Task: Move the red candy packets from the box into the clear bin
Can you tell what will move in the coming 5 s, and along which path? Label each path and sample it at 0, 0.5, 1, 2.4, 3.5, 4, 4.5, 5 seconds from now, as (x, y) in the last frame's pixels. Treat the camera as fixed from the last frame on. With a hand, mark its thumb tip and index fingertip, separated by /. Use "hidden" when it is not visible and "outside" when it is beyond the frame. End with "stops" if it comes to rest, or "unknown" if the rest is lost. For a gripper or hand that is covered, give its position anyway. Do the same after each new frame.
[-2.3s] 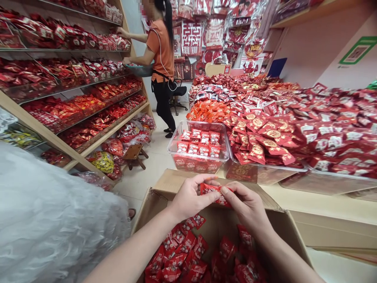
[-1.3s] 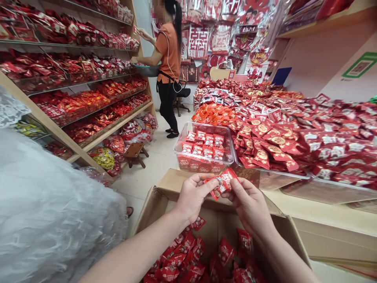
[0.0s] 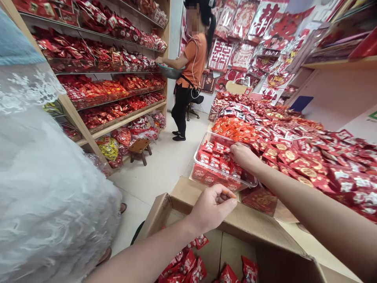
red candy packet: hidden hidden hidden hidden (256, 215) (256, 209) (247, 201) (252, 186)
left hand: (238, 202)/(236, 200) (236, 202)/(235, 201) (236, 205)/(235, 203) (241, 211)/(240, 208) (255, 208)/(253, 201) (261, 221)/(251, 196) (251, 205)/(241, 194) (226, 178)/(226, 184)
right hand: (231, 153)/(231, 155) (226, 157)/(230, 154) (217, 151)/(219, 147) unknown

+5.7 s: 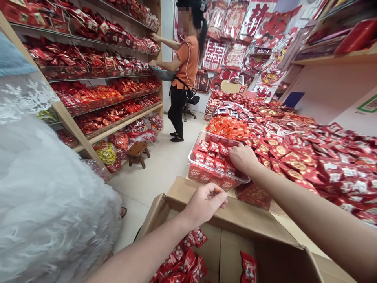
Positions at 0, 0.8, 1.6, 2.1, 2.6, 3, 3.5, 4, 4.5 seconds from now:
red candy packet: hidden hidden hidden hidden hidden (246, 235) (238, 216) (241, 215) (245, 207)
left hand: (230, 193)/(226, 199) (229, 199)/(228, 203) (229, 203)/(228, 204) (232, 204)/(230, 203) (232, 205)/(231, 204) (251, 230)/(250, 213) (246, 211)/(239, 204) (245, 210)/(239, 203) (243, 202)/(242, 194)
right hand: (233, 153)/(233, 157) (226, 158)/(229, 154) (225, 153)/(225, 151) outside unknown

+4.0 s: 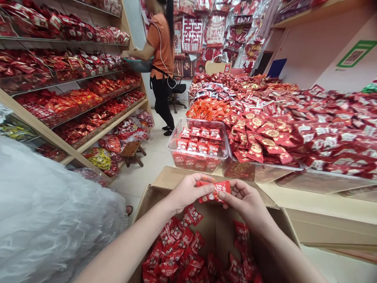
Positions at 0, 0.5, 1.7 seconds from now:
red candy packet: (214, 192) (217, 183) hidden
left hand: (216, 187)/(215, 181) (213, 179)/(216, 173) (187, 162)/(191, 168)
right hand: (220, 196)/(222, 191) (222, 185)/(223, 177) (187, 129)/(186, 132)

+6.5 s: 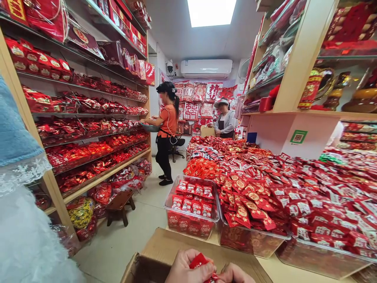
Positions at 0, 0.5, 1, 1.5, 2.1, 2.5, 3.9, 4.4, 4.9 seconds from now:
red candy packet: (203, 267) (201, 267) (215, 269) (215, 251) (211, 258) hidden hidden hidden hidden
left hand: (212, 266)/(211, 269) (217, 274)/(211, 263) (218, 266)/(212, 249) (214, 256)/(207, 238) (212, 255)/(202, 252) (207, 249)/(205, 256) unknown

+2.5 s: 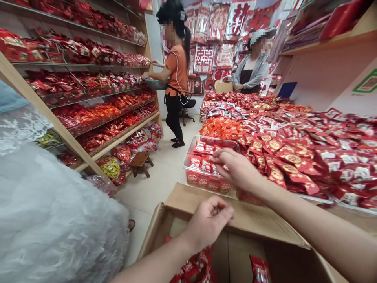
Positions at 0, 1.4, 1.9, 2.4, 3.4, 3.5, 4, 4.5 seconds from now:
red candy packet: hidden hidden hidden (243, 251) (244, 207) (244, 207) (236, 191) hidden
right hand: (218, 165)/(217, 166) (219, 242)/(226, 244) unknown

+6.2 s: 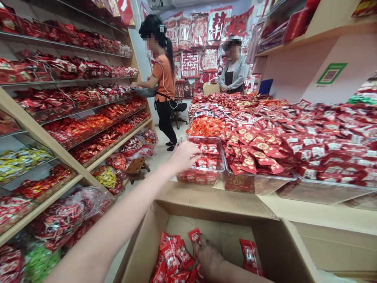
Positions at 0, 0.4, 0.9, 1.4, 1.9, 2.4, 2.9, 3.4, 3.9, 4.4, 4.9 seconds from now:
red candy packet: (196, 239) (194, 239) (196, 242) (199, 244) (218, 193) (216, 194) (212, 189) hidden hidden hidden hidden
left hand: (201, 160)/(203, 159) (199, 168)/(199, 164) (204, 159)/(205, 153) (191, 190)/(195, 186) (223, 191)/(227, 183) (216, 189)/(217, 183) (209, 186)/(205, 183) (200, 150)/(199, 154) (193, 161)/(192, 161) (193, 159)/(191, 159) (223, 262)/(226, 261)
right hand: (202, 275)/(194, 246) (204, 271)/(195, 245) (199, 271)/(194, 247) (204, 248)/(197, 244) (227, 180)/(227, 186) (219, 191)/(221, 190) (213, 199)/(218, 191) (211, 157)/(210, 159) (206, 161)/(205, 162) (204, 165)/(204, 163) unknown

